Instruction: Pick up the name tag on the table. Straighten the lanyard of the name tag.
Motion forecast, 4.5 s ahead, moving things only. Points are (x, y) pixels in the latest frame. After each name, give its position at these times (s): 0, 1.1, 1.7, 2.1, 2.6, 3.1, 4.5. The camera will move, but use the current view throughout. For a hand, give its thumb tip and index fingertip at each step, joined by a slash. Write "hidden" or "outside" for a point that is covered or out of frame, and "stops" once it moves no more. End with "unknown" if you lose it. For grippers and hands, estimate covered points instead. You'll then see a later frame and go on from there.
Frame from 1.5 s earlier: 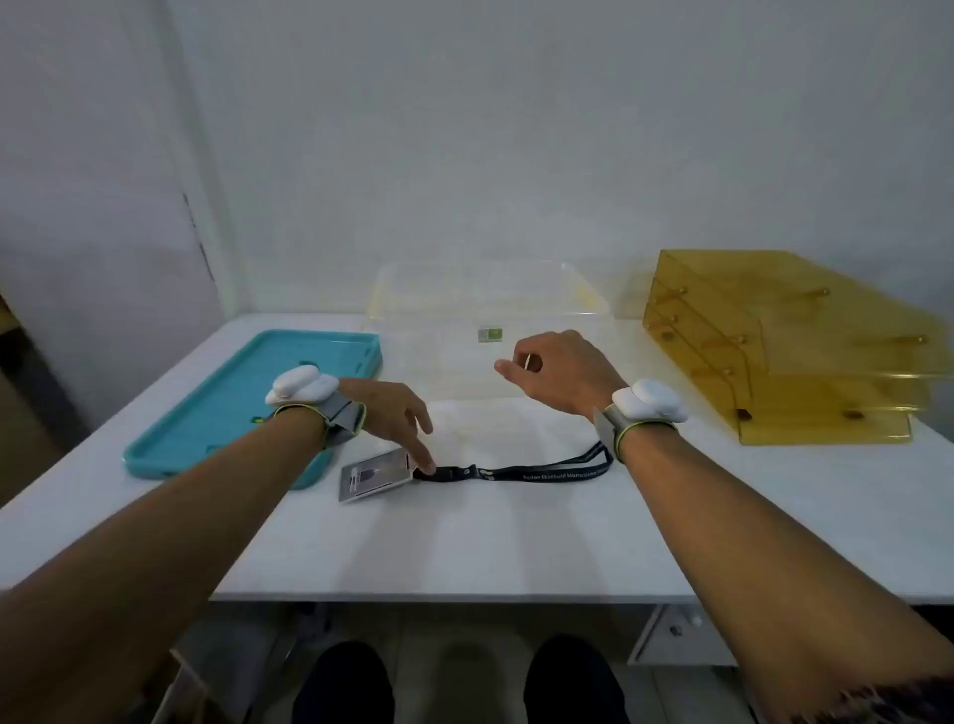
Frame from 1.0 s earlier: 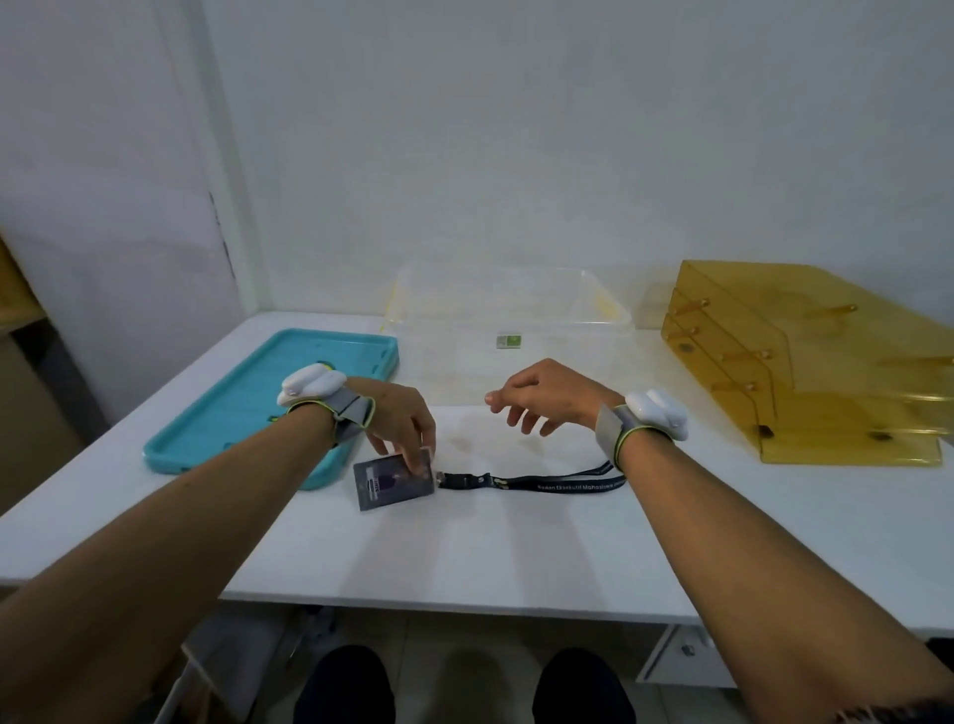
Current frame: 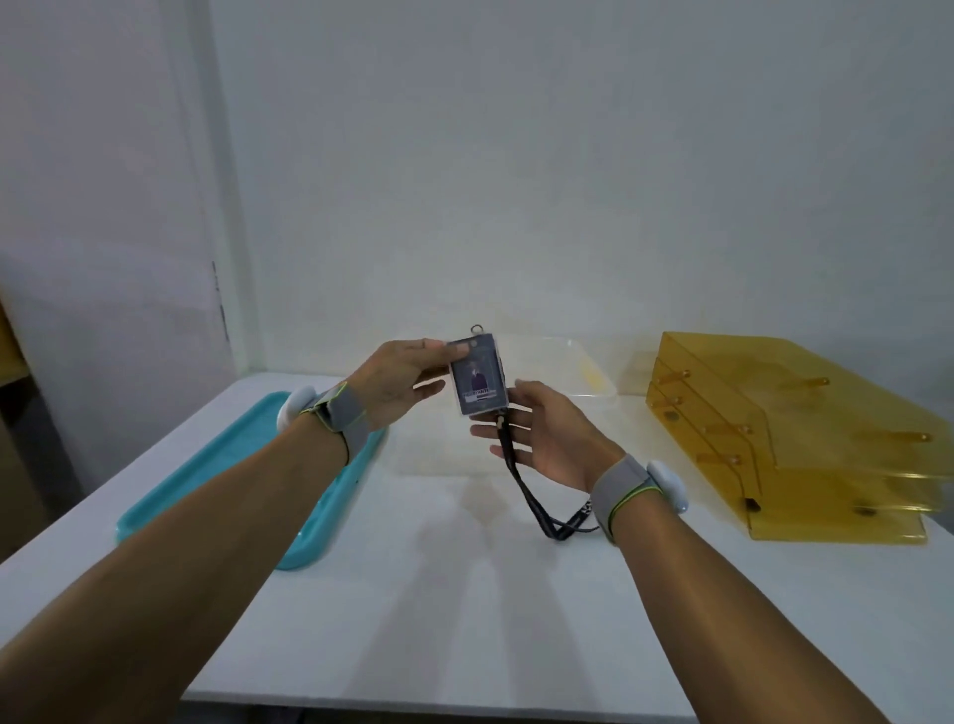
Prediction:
name tag with black lanyard: (477, 373) (506, 339) (506, 340) (484, 358) (471, 376) (462, 372) (500, 325)
left hand: (467, 352)/(458, 352) (505, 398)/(508, 391) (476, 377)/(489, 377) (459, 326)/(467, 330) (456, 316)/(465, 326) (464, 319)/(480, 327) (480, 384)/(486, 386)
right hand: (512, 386)/(481, 401) (508, 347)/(501, 350) (507, 341)/(493, 350) (487, 358)/(475, 368) (480, 382)/(467, 376) (468, 379)/(464, 375) (499, 327)/(495, 324)

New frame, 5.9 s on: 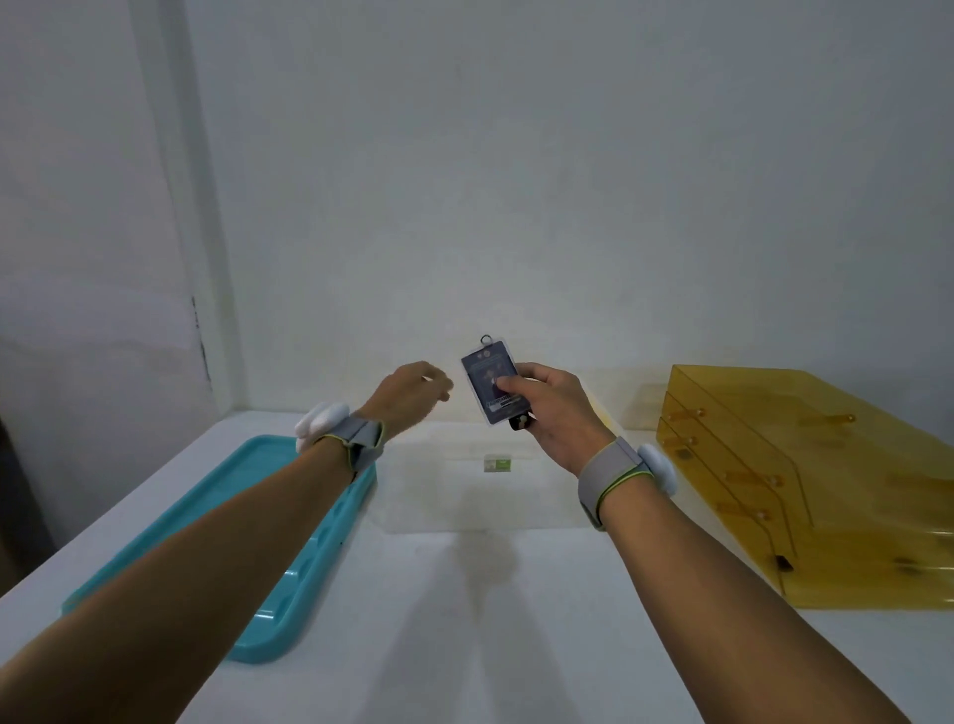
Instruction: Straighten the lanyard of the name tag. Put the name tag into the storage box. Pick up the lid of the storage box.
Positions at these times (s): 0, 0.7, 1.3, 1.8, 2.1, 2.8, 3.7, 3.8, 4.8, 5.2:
name tag with black lanyard: (493, 382) (512, 394) (482, 434) (487, 452) (496, 475) (488, 506) (478, 531) stops
clear plastic storage box: (492, 463) (494, 494) (488, 570) stops
teal lid with yellow handle: (231, 530) (231, 530) (231, 530) (231, 530) (231, 530) (231, 530) (231, 530) (231, 530) (183, 572) (170, 578)
left hand: (446, 379)/(452, 386) (471, 488)/(484, 476) (437, 567)/(464, 553) (456, 465)/(462, 476) (439, 420)/(436, 395) (436, 433)/(441, 408) (411, 407)/(412, 394) (381, 401)/(385, 405) (320, 569)/(304, 550) (313, 574)/(286, 566)
right hand: (497, 383)/(496, 376) (512, 398)/(526, 375) (488, 444)/(478, 428) (493, 455)/(484, 441) (499, 473)/(494, 462) (495, 503)/(494, 501) (490, 481)/(503, 479) (487, 474)/(495, 476) (455, 446)/(465, 424) (458, 447)/(470, 427)

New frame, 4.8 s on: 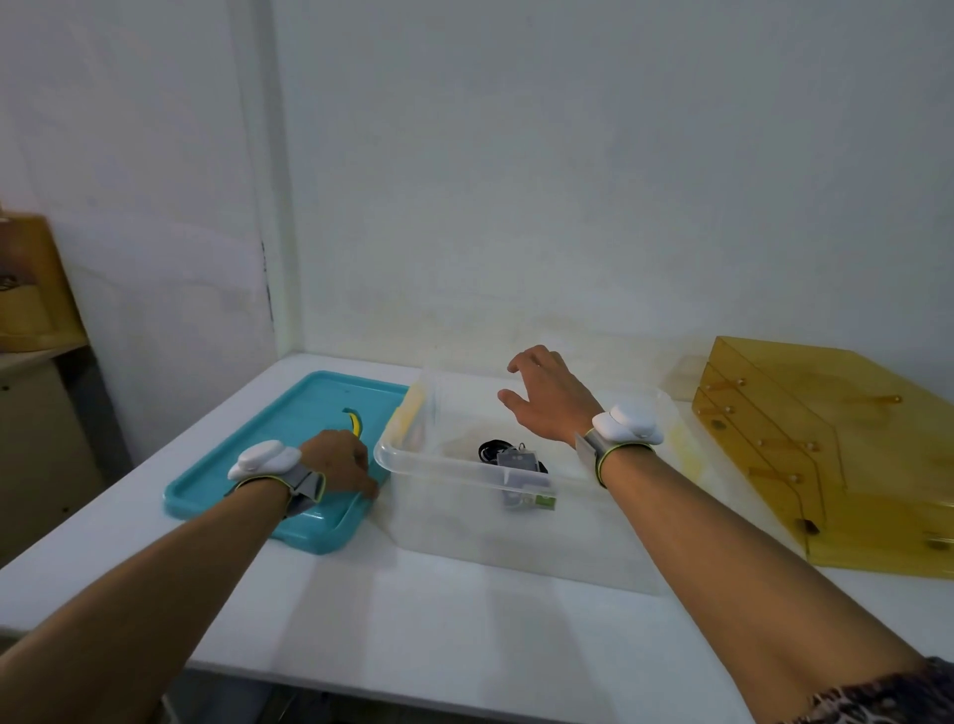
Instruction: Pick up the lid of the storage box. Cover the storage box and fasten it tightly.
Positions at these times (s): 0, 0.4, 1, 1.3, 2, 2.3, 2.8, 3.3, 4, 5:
teal lid with yellow handle: (295, 451) (291, 449) (315, 381) (343, 332) (499, 284) (527, 286) (548, 307) (549, 364) (566, 419) (554, 423)
left hand: (378, 487)/(364, 471) (373, 490)/(352, 480) (350, 367)/(324, 371) (367, 317)/(346, 324) (477, 336)/(463, 321) (481, 356)/(474, 342) (471, 383)/(475, 360) (425, 322)/(396, 318) (422, 382)/(400, 392) (422, 388)/(400, 393)
right hand: (505, 389)/(514, 371) (508, 390)/(518, 374) (512, 383)/(523, 370) (511, 368)/(523, 360) (603, 248)/(586, 277) (658, 253)/(649, 285) (657, 290)/(650, 314) (667, 343)/(665, 362) (687, 401)/(695, 422) (670, 408)/(679, 412)

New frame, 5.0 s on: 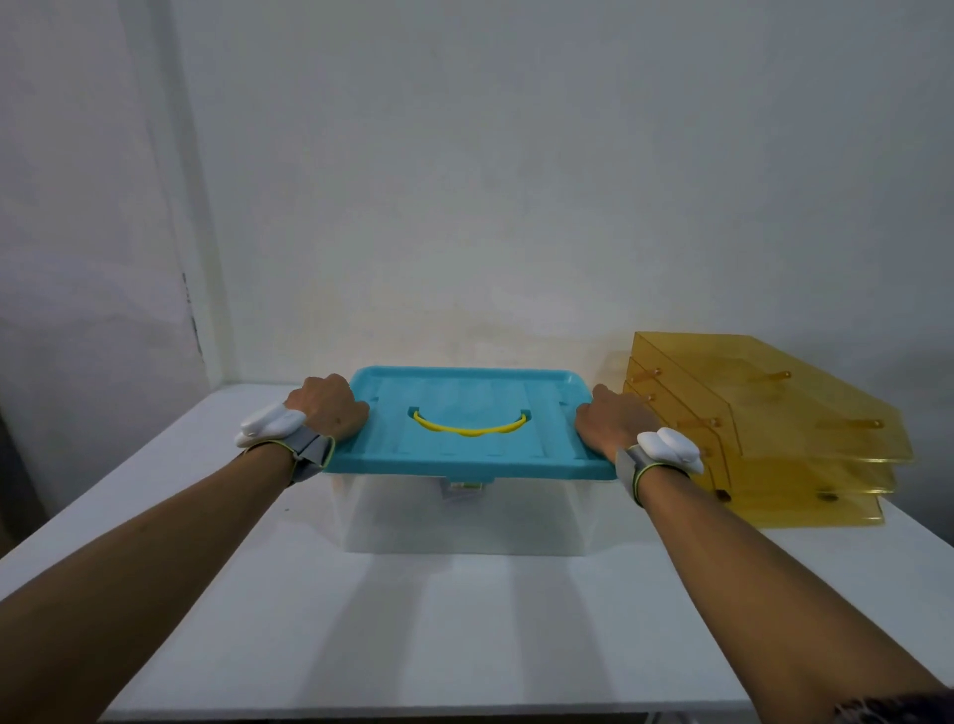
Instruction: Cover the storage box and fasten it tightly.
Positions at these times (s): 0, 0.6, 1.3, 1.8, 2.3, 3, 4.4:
teal lid with yellow handle: (470, 422) (463, 411) (458, 402) stops
left hand: (356, 405)/(335, 412) (358, 390)/(340, 408) (346, 381)/(318, 389) (343, 379)/(333, 373) (344, 380)/(346, 368) (353, 372)/(352, 373) (350, 374)/(331, 386)
right hand: (591, 401)/(601, 404) (571, 388)/(586, 399) (562, 381)/(581, 391) (562, 380)/(593, 381) (567, 382)/(568, 368) (564, 371)/(568, 376) (553, 378)/(557, 396)

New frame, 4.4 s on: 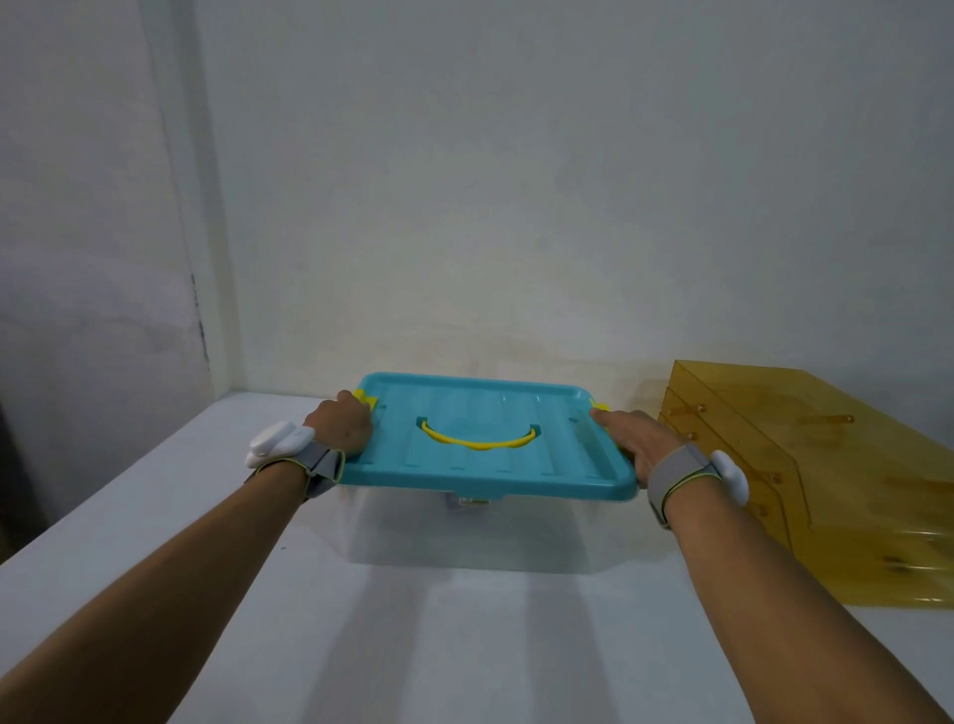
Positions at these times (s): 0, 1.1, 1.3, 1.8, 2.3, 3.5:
name tag with black lanyard: (467, 503) (467, 503) (467, 503) (467, 503) (467, 503) (468, 455)
clear plastic storage box: (474, 521) (474, 521) (474, 521) (474, 521) (475, 522) (471, 462)
teal lid with yellow handle: (479, 434) (479, 435) (478, 434) (479, 434) (480, 436) (476, 394)
left hand: (362, 398)/(340, 409) (362, 398)/(340, 409) (363, 398)/(341, 410) (364, 398)/(342, 411) (429, 408)/(395, 445) (446, 432)/(445, 403)
right hand: (587, 415)/(590, 434) (590, 422)/(606, 420) (597, 411)/(604, 416) (602, 423)/(606, 406) (537, 410)/(539, 418) (494, 430)/(494, 409)

